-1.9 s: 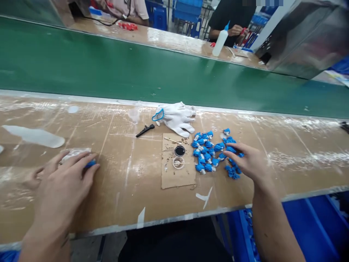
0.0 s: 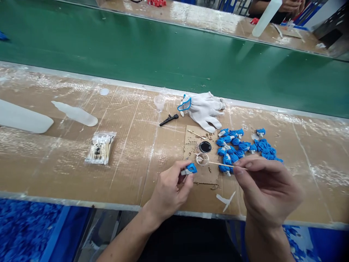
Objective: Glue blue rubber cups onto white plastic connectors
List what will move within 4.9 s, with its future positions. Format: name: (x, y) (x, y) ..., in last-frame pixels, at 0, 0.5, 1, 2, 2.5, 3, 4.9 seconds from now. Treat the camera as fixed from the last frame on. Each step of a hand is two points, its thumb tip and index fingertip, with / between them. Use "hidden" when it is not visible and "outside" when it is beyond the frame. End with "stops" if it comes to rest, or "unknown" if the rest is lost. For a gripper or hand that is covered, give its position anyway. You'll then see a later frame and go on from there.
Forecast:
blue and white connector: (189, 170) (192, 172) (190, 173) (161, 169) (167, 172) (202, 172) hidden
wooden glue applicator stick: (221, 164) (209, 174) (215, 173) (206, 162) stops
pile of blue rubber cups: (267, 151) (267, 151) (267, 151) (267, 151) (267, 151) (267, 151) (268, 173)
left hand: (191, 173)/(193, 165) (195, 176)/(196, 167) (193, 176)/(193, 167) (166, 172)/(160, 160) (171, 175)/(166, 167) (201, 185)/(199, 166) unknown
right hand: (235, 166)/(247, 171) (214, 177)/(222, 180) (225, 175)/(234, 180) (272, 137)/(270, 135) unknown

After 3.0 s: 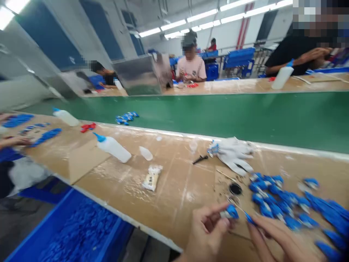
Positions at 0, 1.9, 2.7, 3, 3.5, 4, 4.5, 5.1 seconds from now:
pile of blue rubber cups: (332, 222) (336, 247) (338, 237) outside outside outside stops
right hand: (246, 219)/(244, 214) (300, 226)/(311, 198) (326, 241)/(314, 215) outside/(345, 225) outside (332, 218)/(325, 188) unknown

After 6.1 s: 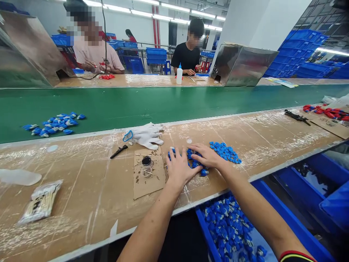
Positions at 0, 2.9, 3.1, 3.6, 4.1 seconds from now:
pile of blue rubber cups: (225, 152) (167, 161) (168, 158) (167, 153) (167, 153)
batch of blue and white connectors: (56, 124) (56, 124) (56, 124) (100, 111) (105, 106)
left hand: (202, 165)/(183, 147) (93, 176)/(100, 174) (90, 127)/(91, 125) (109, 129)/(102, 115) (118, 120)/(114, 111)
right hand: (191, 156)/(185, 148) (169, 158)/(164, 145) (174, 154)/(170, 140) (134, 131)/(126, 115) (119, 124)/(114, 111)

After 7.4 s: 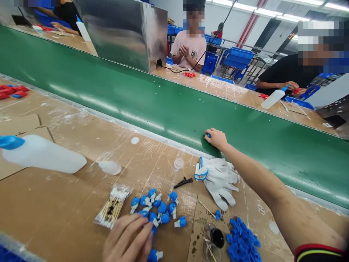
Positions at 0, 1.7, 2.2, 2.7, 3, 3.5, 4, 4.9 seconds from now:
wooden glue applicator stick: (212, 254) (212, 254) (212, 254) (212, 254) (212, 254) (212, 254) (218, 239) (226, 242)
batch of blue and white connectors: (155, 211) hidden hidden (155, 200) stops
black plastic rod piece: (183, 183) outside hidden hidden hidden hidden hidden hidden
blue and white connector: hidden hidden hidden (166, 234) (168, 234) (185, 237) (198, 230) (199, 231)
right hand: (203, 136)/(205, 132) outside unknown

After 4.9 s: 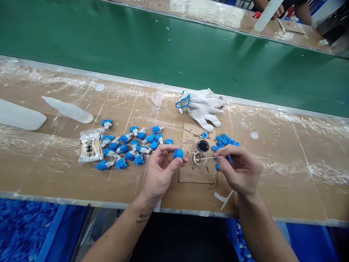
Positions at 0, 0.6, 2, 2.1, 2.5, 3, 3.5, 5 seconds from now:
wooden glue applicator stick: (210, 158) (223, 157) (216, 159) (205, 163) (201, 159) stops
blue and white connector: (179, 154) (187, 156) (186, 165) (180, 168) (173, 174) (192, 184) (200, 196) (269, 167)
blue rubber cup: hidden (230, 173) (230, 173) (230, 173) (233, 174) (223, 189) (205, 198) hidden
blue and white connector: hidden hidden (161, 155) (161, 155) (161, 155) (161, 155) (161, 155) (175, 170)
blue rubber cup: hidden (219, 167) (219, 167) (219, 167) (219, 167) (219, 167) (219, 167) (235, 174)
left hand: (184, 158)/(176, 151) (189, 163)/(186, 152) (191, 175)/(185, 159) (184, 175)/(180, 160) (172, 178)/(174, 165) (192, 191)/(197, 182) (200, 207)/(207, 196) (171, 173)/(177, 165)
right hand: (219, 156)/(221, 157) (235, 154)/(240, 156) (223, 159)/(224, 162) (213, 163)/(211, 164) (233, 175)/(229, 168) (227, 188)/(218, 184) (203, 200)/(203, 194) (232, 174)/(228, 171)

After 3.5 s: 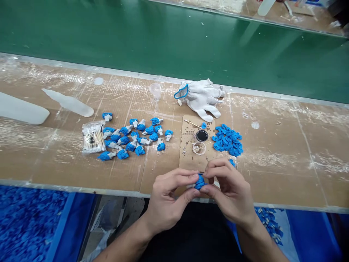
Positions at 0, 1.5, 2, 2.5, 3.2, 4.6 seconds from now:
wooden glue applicator stick: (200, 149) (200, 149) (202, 148) (209, 170) (201, 173) (204, 149)
blue and white connector: (198, 183) (269, 155) stops
blue and white connector: (161, 146) (175, 160) (171, 157) (186, 168) (186, 169) (189, 169)
blue rubber cup: (232, 162) (233, 163) (231, 163) (227, 162) hidden (217, 180)
left hand: (198, 192)/(204, 181) (171, 162)/(176, 155) (172, 162)/(173, 151) (194, 179)/(185, 165) (198, 183)/(186, 169) (185, 169)/(190, 162)
right hand: (201, 185)/(202, 179) (231, 164)/(227, 160) (207, 147)/(204, 148) (225, 169)/(226, 172) (211, 175)/(208, 178) (224, 180)/(223, 183)

